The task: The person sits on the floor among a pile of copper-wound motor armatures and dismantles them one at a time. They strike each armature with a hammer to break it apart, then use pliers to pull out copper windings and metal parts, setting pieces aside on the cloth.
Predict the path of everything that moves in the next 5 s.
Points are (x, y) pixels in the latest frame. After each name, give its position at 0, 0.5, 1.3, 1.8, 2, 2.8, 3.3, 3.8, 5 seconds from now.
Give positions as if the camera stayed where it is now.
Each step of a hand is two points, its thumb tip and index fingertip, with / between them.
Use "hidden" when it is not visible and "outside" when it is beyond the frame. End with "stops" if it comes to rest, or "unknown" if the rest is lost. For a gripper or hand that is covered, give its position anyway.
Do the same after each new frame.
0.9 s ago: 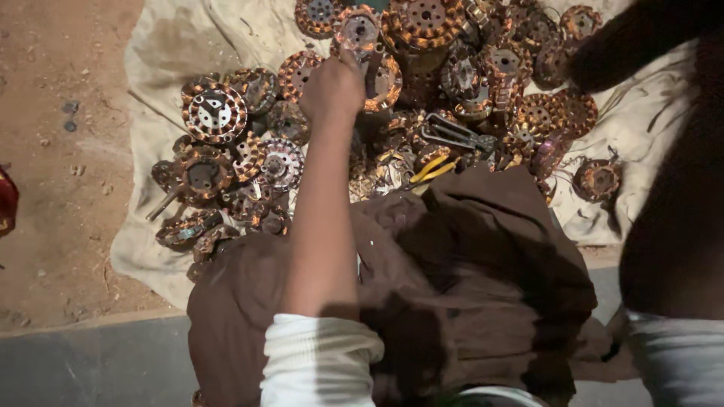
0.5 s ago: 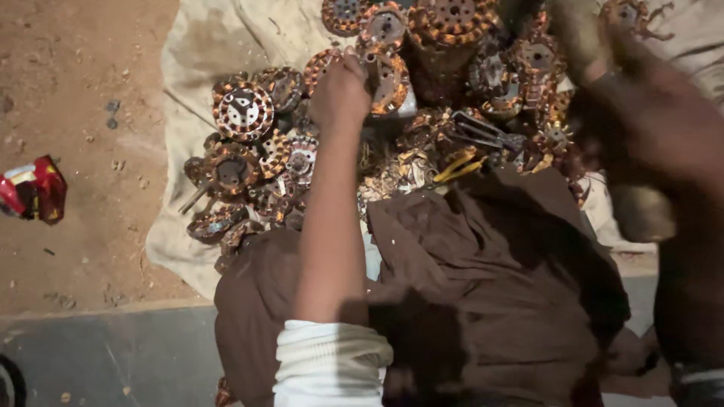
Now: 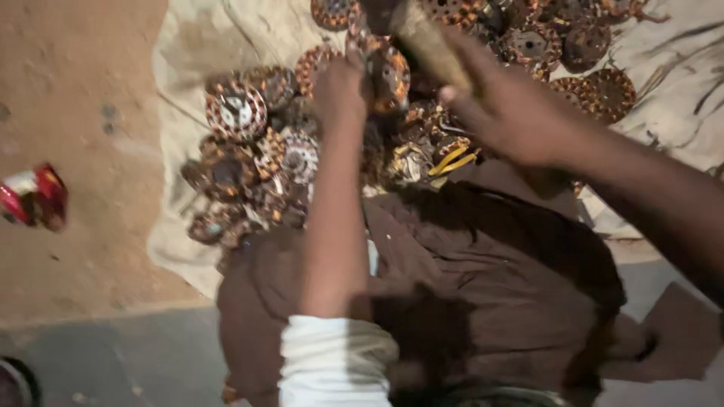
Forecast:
hammer with wooden handle: (439, 59) outside (460, 69) (569, 28) (545, 28) (684, 10) (478, 96) (647, 16) hidden
left hand: (350, 49)/(347, 67) (352, 45)/(354, 70) (353, 44)/(354, 70) (355, 45)/(356, 69) (353, 43)/(356, 71) (359, 48)/(360, 73) stops
right hand: (451, 85)/(453, 10) (528, 32)/outside (462, 85)/(476, 10) (507, 69)/outside (557, 51)/(543, 36) (633, 47)/outside (497, 127)/(499, 68) (535, 96)/outside (629, 85)/outside

